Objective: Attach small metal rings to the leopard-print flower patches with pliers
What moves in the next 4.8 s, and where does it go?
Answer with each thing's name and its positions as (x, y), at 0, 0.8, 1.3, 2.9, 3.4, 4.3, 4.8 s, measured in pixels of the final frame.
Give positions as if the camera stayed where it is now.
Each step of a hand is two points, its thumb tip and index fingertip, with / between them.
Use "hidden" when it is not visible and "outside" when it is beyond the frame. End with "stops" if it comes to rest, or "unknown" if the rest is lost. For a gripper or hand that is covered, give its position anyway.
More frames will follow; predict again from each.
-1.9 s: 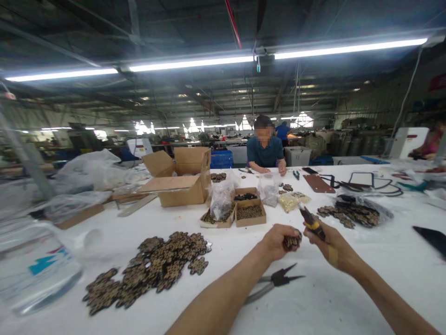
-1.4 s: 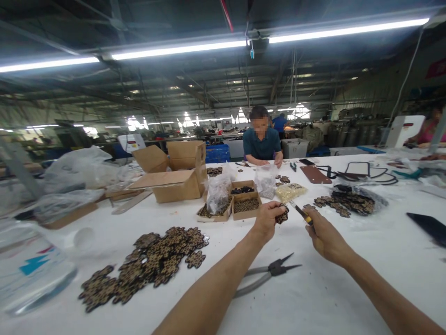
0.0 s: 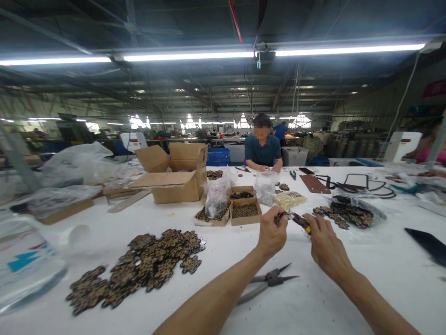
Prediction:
yellow and black pliers: (306, 226) (306, 226) (309, 227) (321, 224) (316, 273) stops
leopard-print flower patch: (280, 219) (281, 219) (282, 219) (285, 220) (295, 227) (304, 233) (302, 232)
left hand: (288, 216)/(290, 219) (289, 217)/(290, 220) (290, 219)/(292, 221) (290, 219)/(293, 219) (297, 226)/(302, 223) (307, 234)/(311, 234) (307, 232)/(309, 234)
right hand: (320, 238)/(305, 215) (320, 237)/(305, 216) (317, 230)/(310, 219) (317, 225)/(317, 218) (309, 239)/(306, 232) (314, 235)/(311, 230) (313, 236)/(311, 233)

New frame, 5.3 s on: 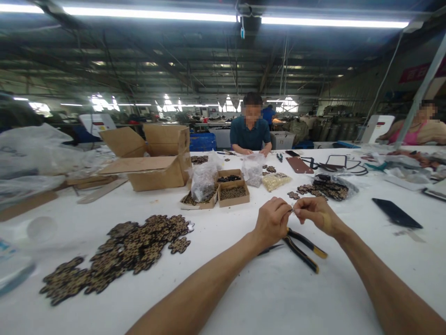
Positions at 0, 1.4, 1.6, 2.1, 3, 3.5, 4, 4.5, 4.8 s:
yellow and black pliers: (295, 240) (295, 240) (295, 240) (295, 240) (295, 240) (295, 240) (284, 243) (281, 215) (289, 206)
leopard-print flower patch: (288, 213) (287, 216) (287, 218) (292, 213) (293, 221) (284, 216) (267, 202) (262, 197) (263, 196)
left hand: (290, 214)/(294, 213) (290, 218)/(290, 219) (291, 218)/(291, 220) (295, 220)/(297, 220) (295, 222)/(295, 223) (287, 215)/(289, 215) (271, 201)/(273, 200) (266, 196)/(269, 195) (269, 194)/(271, 194)
right hand: (295, 212)/(297, 215) (293, 216)/(294, 219) (294, 215)/(296, 219) (298, 219)/(302, 224) (297, 218)/(303, 225) (293, 216)/(299, 222) (296, 254)/(295, 240) (289, 214)/(283, 214) (288, 209)/(288, 207)

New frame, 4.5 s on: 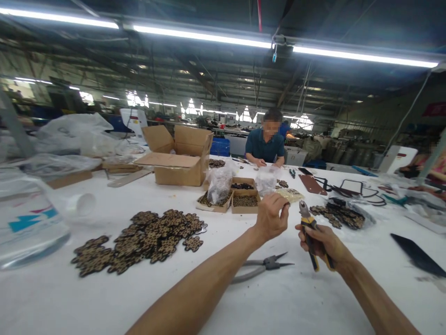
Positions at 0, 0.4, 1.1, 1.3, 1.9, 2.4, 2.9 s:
yellow and black pliers: (309, 228) (316, 221) (317, 219) (316, 221) (321, 221) (324, 223) (326, 225)
leopard-print flower patch: (284, 208) (286, 208) (294, 210) (294, 211) (298, 214) (301, 217) (303, 219)
left hand: (289, 208)/(291, 207) (293, 207)/(294, 207) (302, 211)/(303, 212) (302, 212)/(303, 213) (305, 215)/(307, 215) (308, 219)/(310, 219) (310, 221)/(312, 222)
right hand: (309, 229)/(301, 229) (307, 225)/(306, 222) (318, 226)/(316, 204) (319, 227)/(315, 204) (326, 227)/(319, 205) (326, 225)/(319, 212) (327, 224)/(320, 214)

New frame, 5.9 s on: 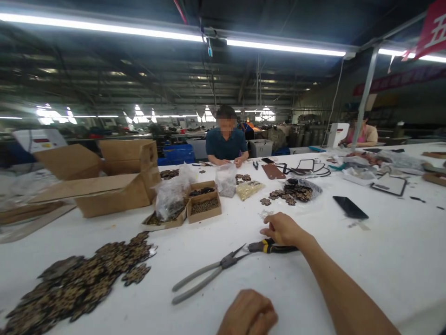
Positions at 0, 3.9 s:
left hand: (270, 331)/(279, 318) outside
right hand: (264, 236)/(267, 227) (303, 217)/(308, 221)

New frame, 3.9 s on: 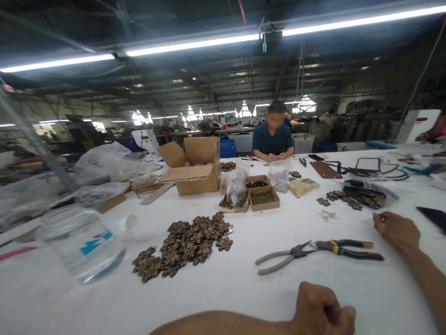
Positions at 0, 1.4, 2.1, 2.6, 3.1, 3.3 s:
left hand: (354, 320)/(333, 329) (344, 284)/(343, 303) (324, 263)/(316, 282) (341, 262)/(333, 272) (343, 271)/(335, 276) (340, 266)/(333, 274)
right hand: (374, 216)/(379, 221) (367, 199)/(370, 202) (362, 205)/(363, 208) (360, 212)/(364, 215) (349, 194)/(352, 196) (357, 196)/(359, 197)

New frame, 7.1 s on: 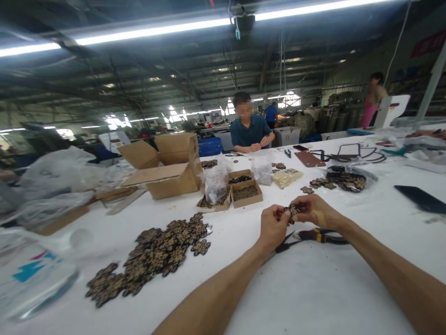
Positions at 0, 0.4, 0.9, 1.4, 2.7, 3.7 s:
leopard-print flower patch: (292, 212) (278, 210) (281, 213) (281, 212) (277, 217) (283, 221)
small metal ring: hidden hidden hidden (311, 204) (298, 205) (290, 218)
left hand: (290, 212)/(288, 212) (285, 210)/(282, 214) (285, 210)/(280, 215) (284, 210)/(281, 215) (284, 217)/(279, 212) (290, 220)/(292, 216)
right hand: (295, 220)/(291, 212) (307, 197)/(306, 194) (310, 208)/(310, 208) (314, 206)/(314, 207) (300, 204)/(302, 202) (291, 220)/(293, 216)

